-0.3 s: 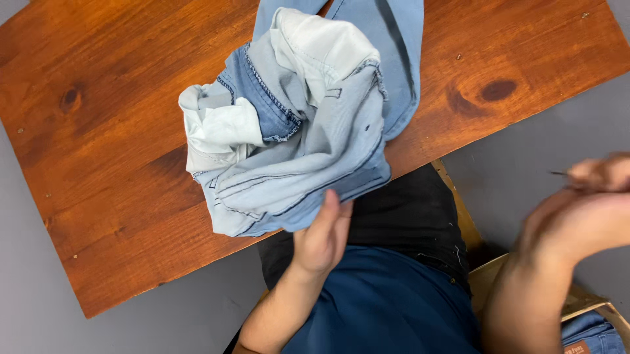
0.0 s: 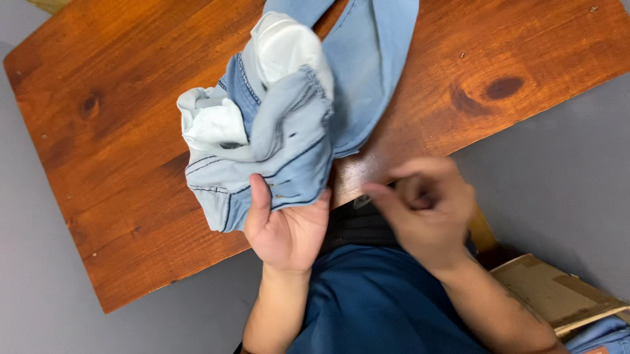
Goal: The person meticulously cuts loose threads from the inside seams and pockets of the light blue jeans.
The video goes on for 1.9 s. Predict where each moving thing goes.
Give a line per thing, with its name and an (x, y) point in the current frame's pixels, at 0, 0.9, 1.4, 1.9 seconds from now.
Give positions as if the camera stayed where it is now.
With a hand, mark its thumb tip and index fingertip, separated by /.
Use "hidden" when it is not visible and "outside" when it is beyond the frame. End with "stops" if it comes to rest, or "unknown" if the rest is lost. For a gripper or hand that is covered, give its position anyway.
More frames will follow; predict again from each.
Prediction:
light blue jeans: (281, 123) (284, 136) (281, 135) (295, 129)
black thread snips: (408, 193) (403, 207) (385, 184) (393, 190)
left hand: (257, 184)/(276, 148) (315, 217)/(288, 183) (294, 200)/(308, 188) (336, 195)/(330, 167)
right hand: (384, 184)/(405, 179) (349, 202)/(354, 197) (355, 182)/(349, 197) (405, 200)/(372, 217)

